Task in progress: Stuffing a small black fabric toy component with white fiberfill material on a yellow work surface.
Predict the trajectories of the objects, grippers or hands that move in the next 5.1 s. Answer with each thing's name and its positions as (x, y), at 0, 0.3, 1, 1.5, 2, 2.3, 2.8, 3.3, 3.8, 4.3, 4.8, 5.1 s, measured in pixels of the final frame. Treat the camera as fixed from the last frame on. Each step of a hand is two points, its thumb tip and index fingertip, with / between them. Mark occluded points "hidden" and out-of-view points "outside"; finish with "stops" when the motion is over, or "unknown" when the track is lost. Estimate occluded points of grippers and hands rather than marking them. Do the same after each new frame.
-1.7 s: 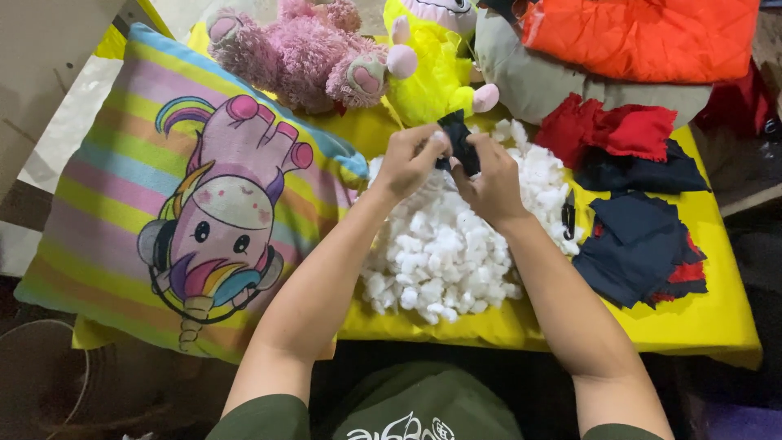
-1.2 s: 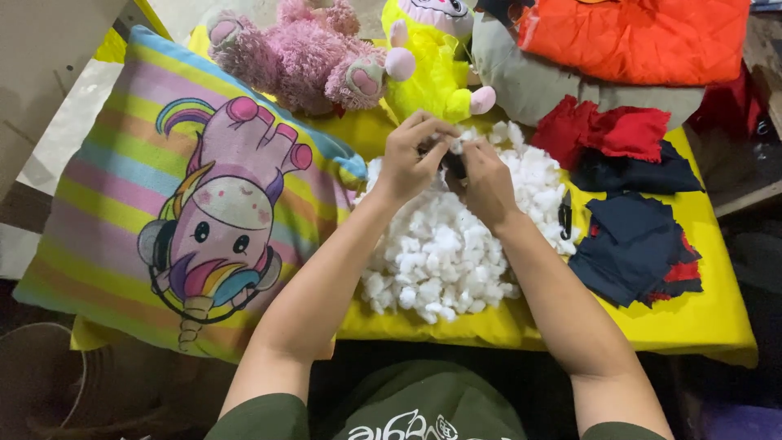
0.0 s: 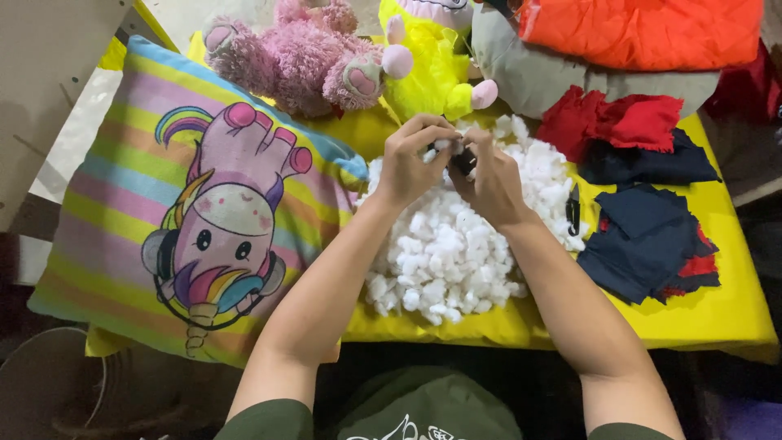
small black fabric toy piece: (462, 159) (458, 159) (461, 154) (456, 152) (449, 149) (450, 148) (466, 129) (585, 56) (588, 120) (579, 124) (565, 124) (519, 117)
left hand: (454, 141)/(459, 137) (449, 138)/(457, 132) (445, 152)/(455, 142) (442, 149)/(459, 132) (435, 133)/(448, 128) (436, 131)/(447, 127) (433, 121)/(436, 112) (445, 162)/(443, 146) (496, 144)/(529, 125) (506, 124)/(504, 119) (458, 123)/(470, 120) (457, 140)/(458, 125)
right hand: (449, 161)/(463, 145) (448, 158)/(454, 154) (462, 152)/(474, 127) (466, 153)/(459, 141) (441, 159)/(454, 152) (444, 155)/(453, 148) (461, 133)/(472, 142) (603, 59)/(608, 98) (594, 119)/(599, 144) (583, 126)/(588, 150) (573, 127)/(580, 153) (518, 122)/(531, 125)

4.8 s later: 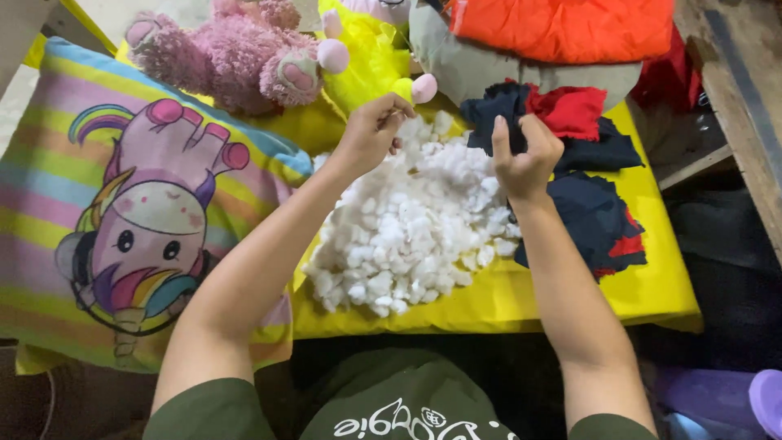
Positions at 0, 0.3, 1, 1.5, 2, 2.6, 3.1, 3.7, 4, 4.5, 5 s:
small black fabric toy piece: (496, 116) (451, 109) (443, 132) (427, 137) (421, 153) (425, 155) (423, 155) (418, 155) stops
white fiberfill tuft: hidden (388, 133) (395, 143) (400, 131) (406, 136) (413, 143) (417, 149) (425, 141) (416, 147) (417, 146) hidden
left hand: (398, 117)/(409, 114) (397, 133)/(398, 119) (401, 149)/(402, 130) (397, 134)/(399, 123) (401, 136)/(400, 135) (402, 141)/(407, 143) (398, 137)/(404, 138) (406, 141)/(409, 143) stops
right hand: (503, 118)/(513, 144) (449, 114)/(462, 117) (442, 140)/(444, 132) (432, 145)/(430, 130) (410, 155)/(419, 134) (410, 154)/(408, 128) (412, 158)/(411, 143) (423, 147)/(425, 135) (418, 149)/(415, 150) (420, 146)/(417, 144) (404, 156)/(413, 150)

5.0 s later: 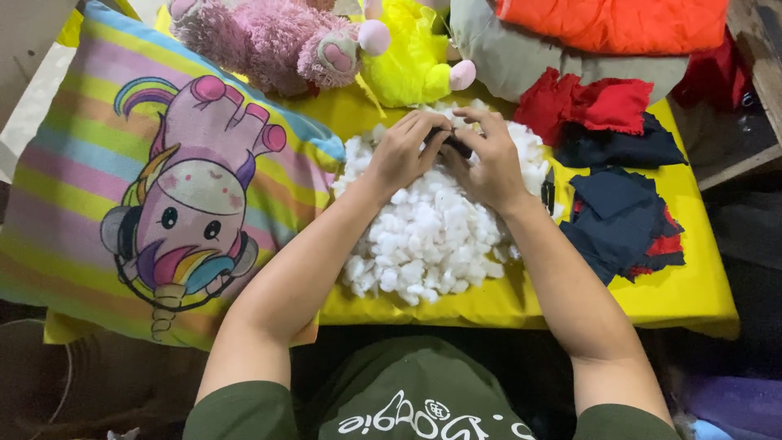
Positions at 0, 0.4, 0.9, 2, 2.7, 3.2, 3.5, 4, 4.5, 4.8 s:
small black fabric toy piece: (452, 143) (450, 144) (453, 145) (465, 121) (475, 112) (463, 111) (465, 113) (463, 116) (462, 122) (489, 102)
left hand: (446, 130)/(450, 130) (446, 131)/(449, 130) (448, 132)/(451, 132) (425, 148)/(431, 133) (429, 140)/(432, 131) (431, 138)/(433, 128) (416, 147)/(429, 121) (426, 123)/(426, 113) (431, 124)/(427, 113) (430, 138)/(428, 121)
right hand: (443, 142)/(452, 137) (437, 155)/(454, 144) (437, 154)/(451, 143) (463, 134)/(474, 120) (471, 125)/(485, 112) (464, 126)/(467, 121) (468, 128)/(472, 118) (458, 133)/(470, 117) (452, 140)/(465, 113) (482, 118)/(498, 103)

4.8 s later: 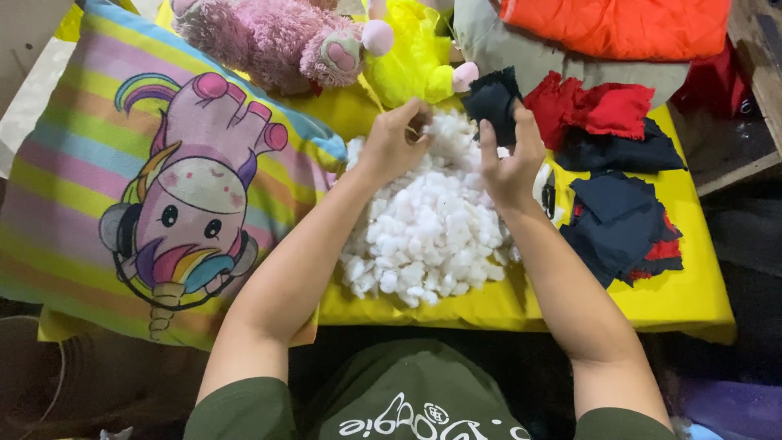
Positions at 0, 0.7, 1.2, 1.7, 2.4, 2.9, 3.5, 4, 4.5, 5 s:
small black fabric toy piece: (494, 104) (464, 121) (477, 114) (470, 123) (457, 141) (457, 140) (457, 142) (453, 142) (450, 145) (444, 146)
white fiberfill tuft: hidden hidden (428, 126) (439, 113) (446, 127) (452, 123) (451, 126) (459, 121) (456, 130) (455, 133)
left hand: (433, 139)/(432, 121) (426, 146)/(434, 123) (434, 132)/(436, 121) (435, 123)/(432, 111) (437, 135)/(431, 135) (444, 137)/(449, 124) (439, 137)/(445, 129) (444, 131)/(450, 123) (443, 126)/(450, 120) (443, 124)/(448, 118)
right hand: (487, 120)/(503, 105) (460, 138)/(470, 123) (468, 129)/(488, 110) (464, 135)/(476, 111) (444, 155)/(453, 117) (442, 152)/(453, 114) (442, 145)/(452, 124) (464, 129)/(467, 125) (462, 138)/(457, 137) (459, 141)/(453, 138)

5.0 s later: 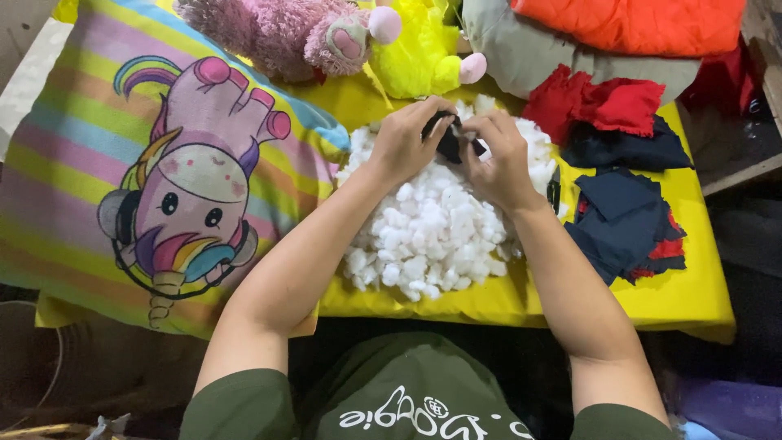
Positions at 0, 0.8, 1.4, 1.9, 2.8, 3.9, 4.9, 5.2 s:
white fiberfill tuft: (462, 126) (482, 121) (499, 117) (476, 119) (466, 120) stops
left hand: (450, 116)/(455, 111) (454, 134)/(463, 108) (453, 131)/(458, 128) (459, 135)/(461, 123) (453, 136)/(464, 116) (451, 114)/(458, 111) (441, 113)/(454, 105) (448, 124)/(459, 121)
right hand: (465, 135)/(460, 131) (478, 118)/(479, 112) (494, 113)/(493, 108) (479, 119)/(481, 120) (470, 123)/(467, 122) (467, 136)/(462, 125) (472, 135)/(470, 125) (469, 133)/(470, 124)

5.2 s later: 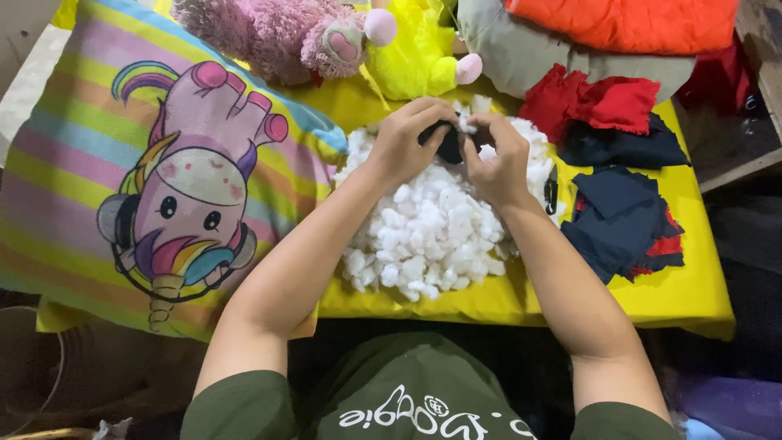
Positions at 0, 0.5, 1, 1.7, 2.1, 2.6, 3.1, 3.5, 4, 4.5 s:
left hand: (446, 124)/(456, 120) (447, 121)/(451, 124) (451, 123)/(456, 127) (450, 120)/(455, 119) (452, 119)/(462, 117) (448, 118)/(461, 116) (447, 115)/(455, 116) (447, 112)/(457, 109) (450, 111)/(459, 108) (446, 109)/(457, 102)
right hand: (467, 133)/(468, 124) (466, 123)/(469, 120) (470, 134)/(462, 126) (456, 129)/(455, 132) (470, 125)/(477, 119) (466, 125)/(470, 125) (463, 131)/(462, 124) (447, 138)/(457, 122) (442, 142)/(452, 132) (464, 127)/(460, 127)

